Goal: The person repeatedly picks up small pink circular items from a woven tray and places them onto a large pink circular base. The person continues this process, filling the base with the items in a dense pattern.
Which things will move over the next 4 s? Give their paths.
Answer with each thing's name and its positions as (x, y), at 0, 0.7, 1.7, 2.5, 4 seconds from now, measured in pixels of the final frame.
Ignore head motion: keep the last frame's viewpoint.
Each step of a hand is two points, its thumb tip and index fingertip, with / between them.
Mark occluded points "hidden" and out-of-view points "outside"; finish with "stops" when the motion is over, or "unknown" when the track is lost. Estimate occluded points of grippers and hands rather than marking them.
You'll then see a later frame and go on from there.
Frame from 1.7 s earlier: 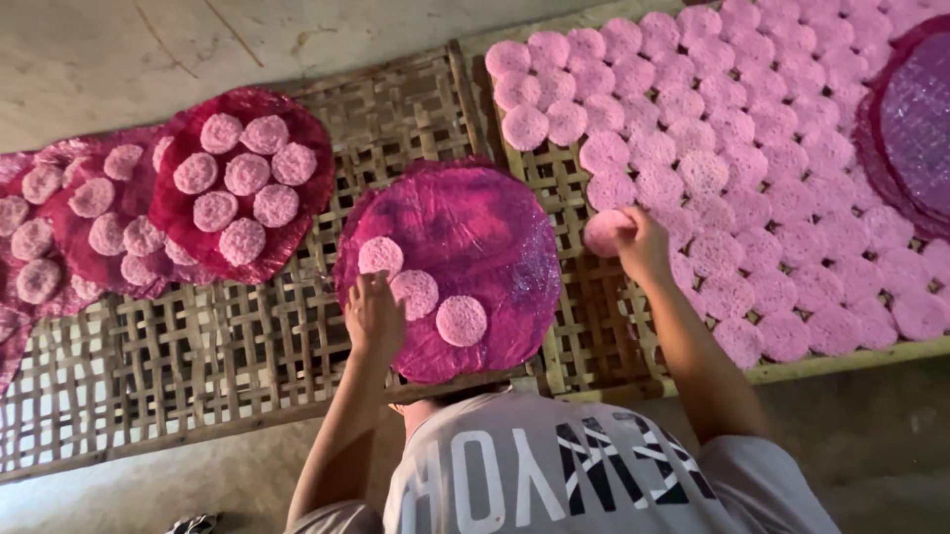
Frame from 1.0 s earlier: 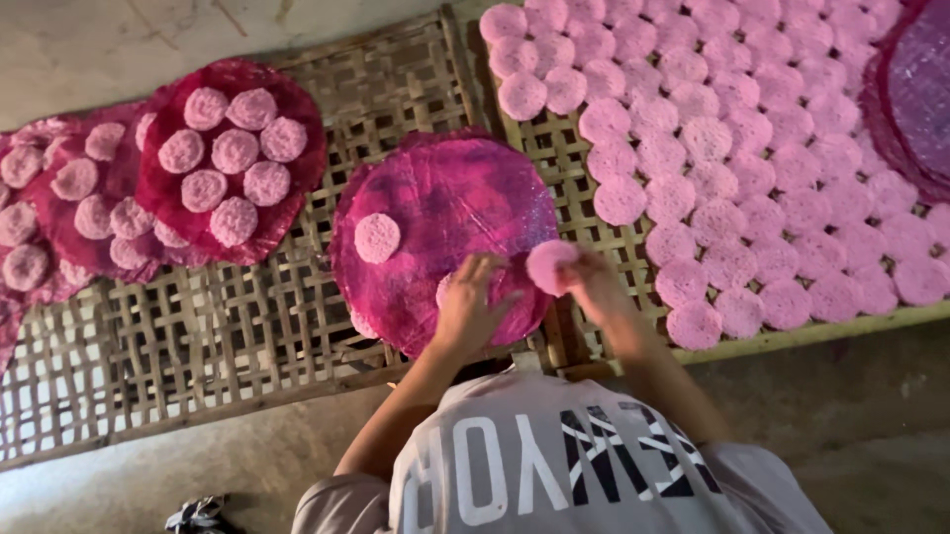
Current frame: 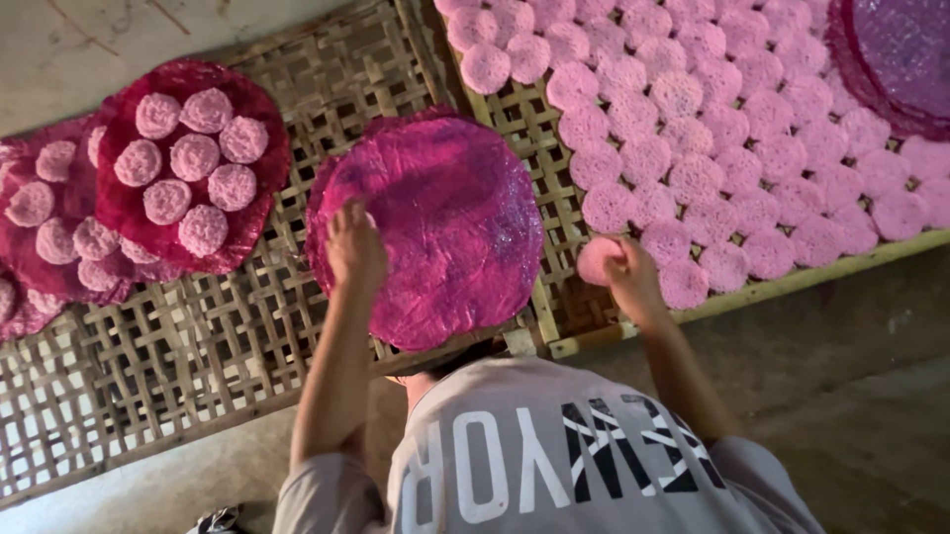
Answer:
glossy magenta round sheet: (427, 231) (427, 231) (250, 296) (216, 326) (216, 326)
dark red round sheet: hidden hidden (422, 232) (422, 232) (424, 252)
small pink disc: (600, 261) (638, 256) (638, 256) (638, 256) hidden
small pink disc: (358, 225) (554, 306) (648, 307) (648, 307) hidden
small pink disc: hidden hidden (495, 213) (537, 131) (531, 118)
small pink disc: hidden hidden (464, 172) (460, 186) (494, 125)
small pink disc: hidden hidden (400, 185) (400, 185) (400, 211)
left hand: (381, 232)/(367, 200) (543, 310)/(538, 291) (181, 347)/(168, 345) (459, 189)/(445, 158) (466, 210)/(461, 201)
right hand: (604, 262)/(604, 241) (583, 288)/(559, 286) (514, 239)/(512, 214) (551, 124)/(552, 111) (490, 179)/(481, 190)

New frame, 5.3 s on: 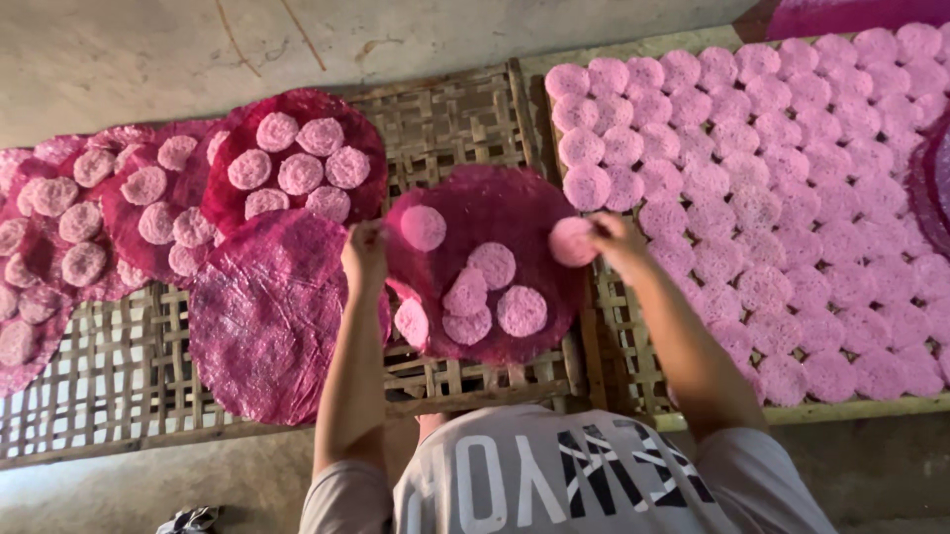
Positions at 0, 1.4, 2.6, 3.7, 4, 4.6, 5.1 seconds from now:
small pink disc: (573, 240) (617, 223) stops
small pink disc: (491, 266) (620, 267) stops
small pink disc: (465, 292) (464, 291) (625, 305) (633, 306) stops
small pink disc: (521, 311) (521, 311) (524, 316) (636, 349) stops
small pink disc: (466, 323) (466, 323) (466, 323) (595, 379) (645, 391) (638, 397) (638, 397)
small pink disc: (423, 227) (423, 227) (423, 227) (423, 227) (423, 227) (423, 227) (406, 213)
left hand: (382, 236)/(370, 224) (451, 290)/(449, 268) (526, 317)/(520, 303) (561, 381)/(561, 350) (442, 312)/(429, 293) (391, 327)/(379, 316) (386, 270)/(372, 251)
right hand: (581, 238)/(586, 224) (628, 261)/(636, 252) (603, 318)/(618, 300) (607, 381)/(606, 366) (645, 396)/(651, 397) (462, 301)/(461, 284) (424, 212)/(425, 210)

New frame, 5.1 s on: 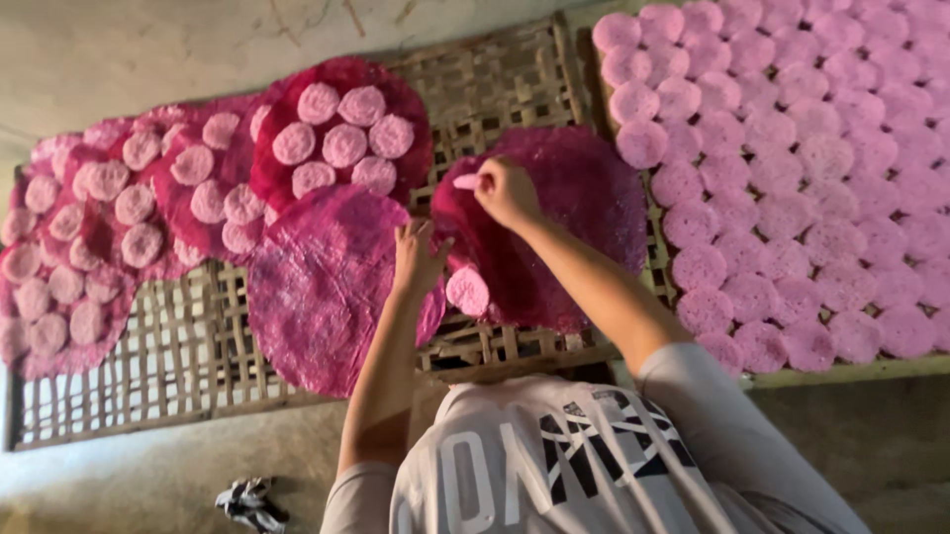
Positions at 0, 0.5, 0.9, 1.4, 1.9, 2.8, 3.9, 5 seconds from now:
dark red round sheet: (542, 225) (464, 204) (488, 209) stops
small pink disc: (471, 181) (662, 171) (641, 185) (654, 189) stops
small pink disc: (468, 291) (468, 291) (468, 291) (468, 291) (457, 319) (446, 328) (538, 269) (667, 234)
left hand: (450, 240)/(435, 223) (383, 258)/(376, 257) (414, 302)/(392, 293) (450, 328)/(429, 301) (451, 323)/(429, 304) (440, 331)/(422, 311) (536, 271)/(528, 249) (420, 268)/(376, 261)
right hand: (485, 180)/(486, 177) (671, 162)/(670, 160) (652, 179)/(661, 168) (693, 175)/(702, 168) (703, 171)/(708, 156) (696, 164)/(704, 164) (628, 219)/(598, 242) (703, 218)/(714, 208)

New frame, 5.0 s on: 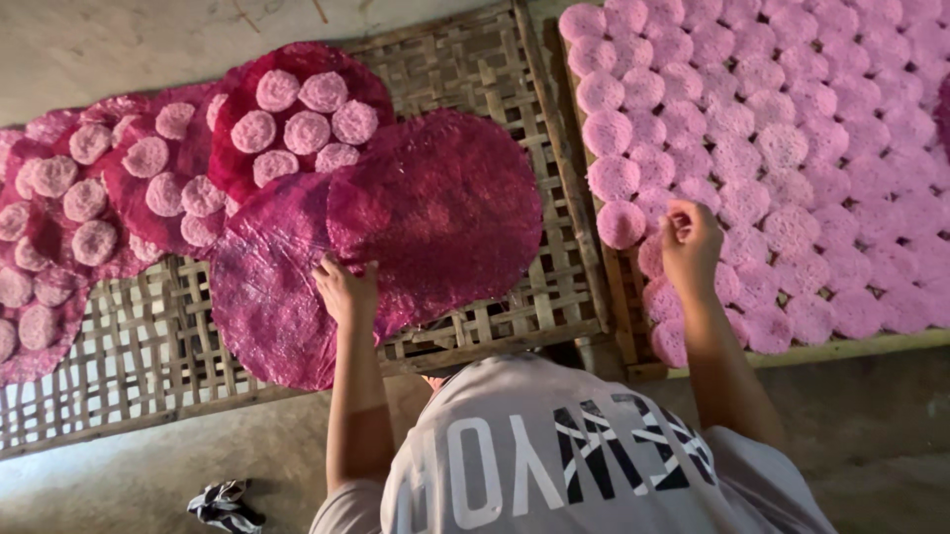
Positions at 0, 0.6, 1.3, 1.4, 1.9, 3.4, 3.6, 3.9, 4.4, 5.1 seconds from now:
glossy magenta round sheet: (289, 282) (314, 275) (303, 295) (292, 294) (266, 318) hidden hidden hidden hidden hidden
dark red round sheet: (435, 215) (435, 215) (321, 294) (311, 293) (300, 325) hidden hidden hidden hidden hidden
crimson round sheet: (303, 123) (303, 123) (303, 123) (303, 123) (303, 123) (303, 123) (303, 123) (314, 152) (411, 263) (422, 259)
small pink disc: (337, 159) (337, 159) (337, 159) (337, 159) (337, 159) (337, 159) (337, 159) (337, 159) (458, 284) (463, 288)
small pink disc: (353, 122) (353, 122) (353, 122) (353, 122) (353, 122) (353, 122) (353, 122) (353, 122) (458, 233) (491, 272)
small pink disc: (276, 169) (276, 169) (276, 169) (276, 169) (276, 169) (276, 169) (276, 169) (276, 169) (393, 317) (387, 315)
left hand: (375, 266)/(329, 259) (298, 288)/(275, 283) (273, 326)/(227, 321) (263, 329)/(228, 322) (336, 373)/(332, 345) (462, 289)/(443, 268) (403, 241)/(372, 218) (353, 220)/(353, 209) (493, 316)/(484, 291) (492, 288)/(487, 264)
right hand: (653, 217)/(662, 207) (624, 219)/(637, 208) (392, 244)/(403, 214) (380, 248)/(383, 222) (335, 364)/(293, 340) unknown

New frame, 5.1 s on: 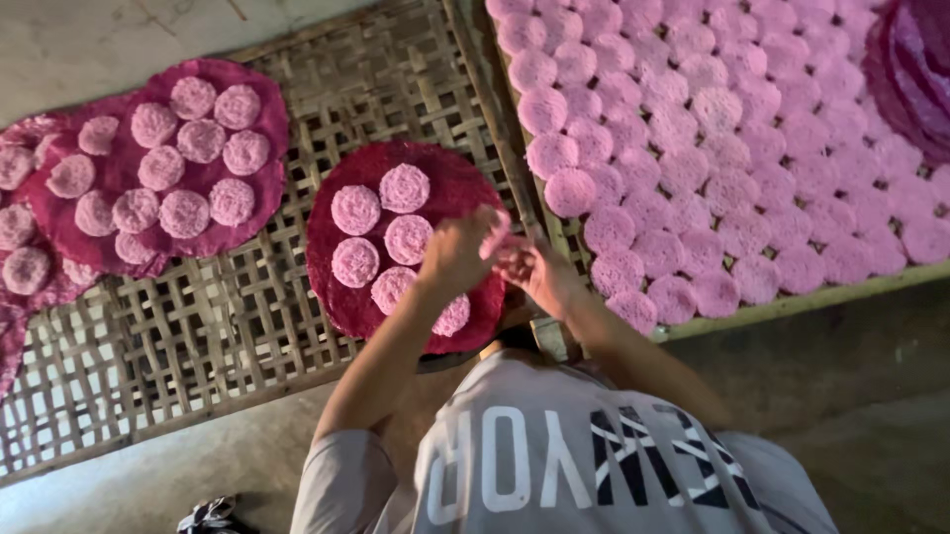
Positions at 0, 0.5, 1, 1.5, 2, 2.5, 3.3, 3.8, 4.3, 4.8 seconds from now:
stack of purple-red round sheets: (913, 77) (913, 77) (913, 77) (913, 77) (913, 77) (913, 77) (913, 77) (913, 77) outside (947, 77)
small pink disc: (468, 254) (472, 256) (557, 289) (618, 257) (649, 246) (649, 246) (649, 246) hidden hidden hidden
small pink disc: (494, 233) (580, 236) (607, 215) (607, 215) (607, 215) (607, 215) (607, 215) hidden hidden hidden
small pink disc: (393, 289) (393, 289) (393, 289) (426, 269) (572, 314) (639, 298) (629, 299) hidden hidden hidden
left hand: (497, 248)/(490, 226) (470, 259)/(457, 235) (524, 291)/(519, 267) (436, 272)/(412, 252) (592, 339)/(580, 297) (567, 317)/(561, 290) (546, 309)/(549, 286) (611, 294)/(596, 266) (778, 294)/(777, 270) outside
right hand: (537, 240)/(510, 249) (588, 228)/(588, 209) (573, 287)/(565, 283) (622, 256)/(631, 231) (583, 332)/(581, 305) (646, 293)/(656, 272) (696, 280)/(712, 265) outside outside outside

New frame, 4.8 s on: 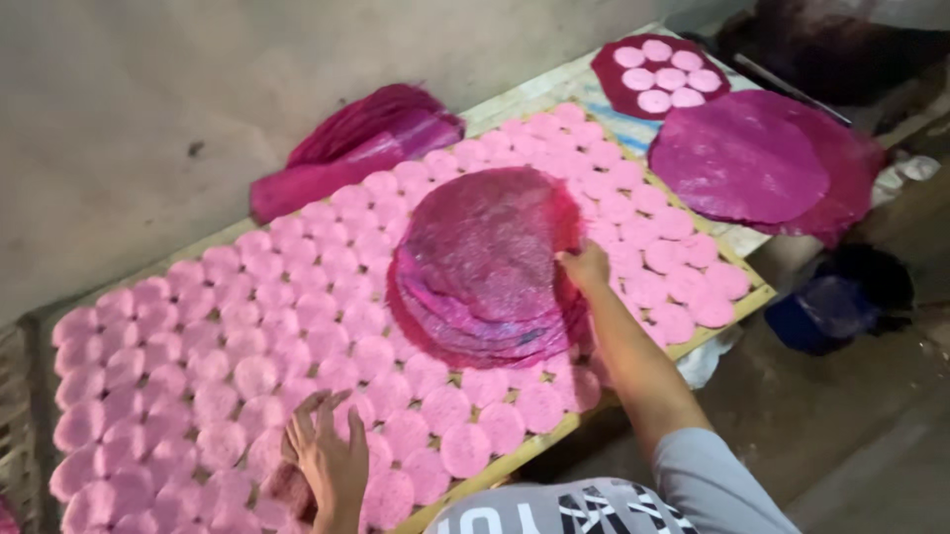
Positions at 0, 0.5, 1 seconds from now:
stack of purple-red round sheets: (487, 264) (629, 126) (770, 154)
left hand: (355, 413)/(346, 395) (401, 419)/(388, 403) (416, 491)/(408, 490)
right hand: (558, 252)/(575, 244) (689, 80)/(682, 70) (839, 184)/(874, 186)

